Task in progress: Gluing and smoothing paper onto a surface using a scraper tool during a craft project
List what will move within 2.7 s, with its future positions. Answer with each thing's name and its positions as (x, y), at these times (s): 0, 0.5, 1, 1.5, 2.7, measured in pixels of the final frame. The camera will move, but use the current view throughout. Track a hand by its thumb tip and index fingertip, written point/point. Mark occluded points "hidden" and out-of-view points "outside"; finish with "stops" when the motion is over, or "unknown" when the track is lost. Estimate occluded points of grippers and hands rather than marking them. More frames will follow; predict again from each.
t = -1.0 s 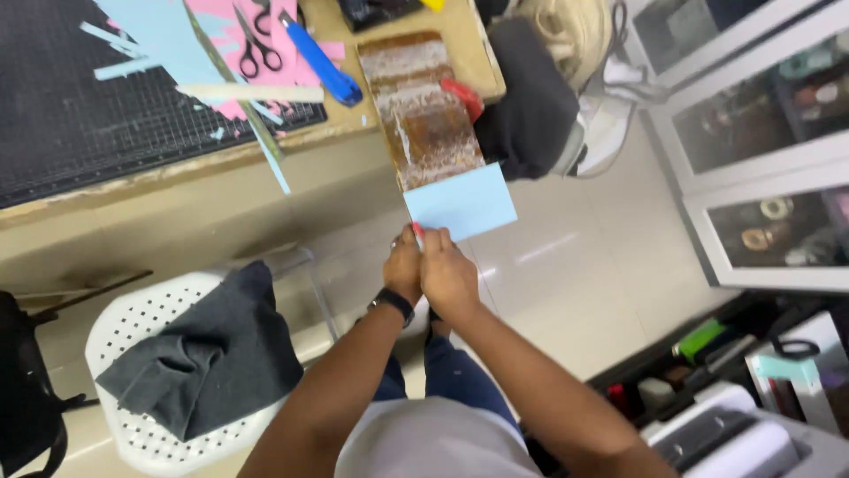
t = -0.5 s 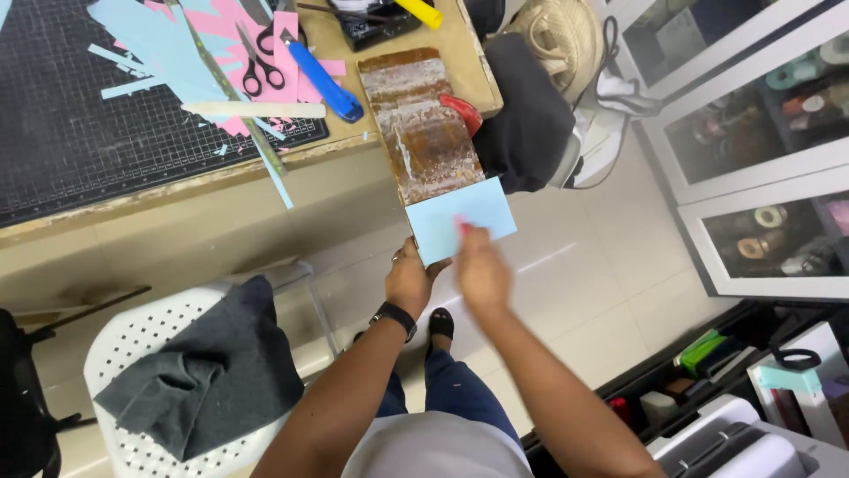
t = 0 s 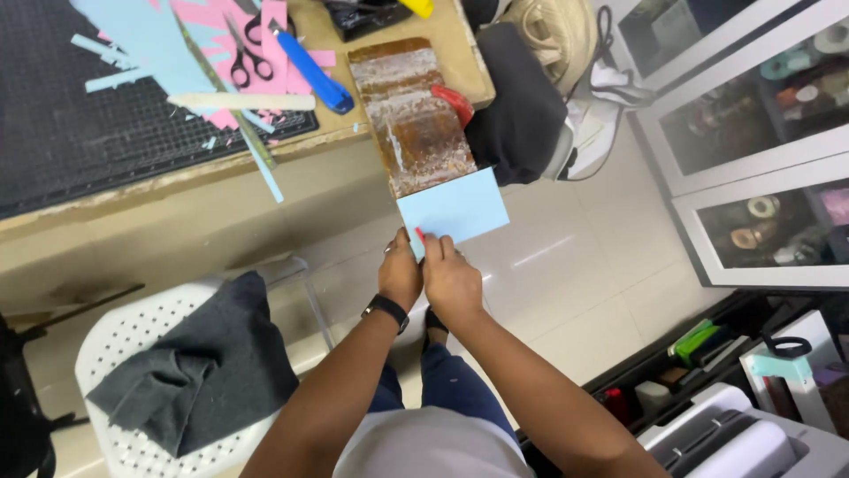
small red scraper: (421, 235) (480, 214) (533, 202) (506, 215) (465, 216)
left hand: (430, 256)/(407, 235) (441, 253)/(406, 234) (444, 251)/(408, 233) (479, 248)/(477, 224) (465, 243)/(450, 228)
right hand: (429, 258)/(431, 237) (492, 228)/(494, 214) (534, 220)/(542, 205) (515, 224)/(512, 210) (482, 211)/(471, 208)

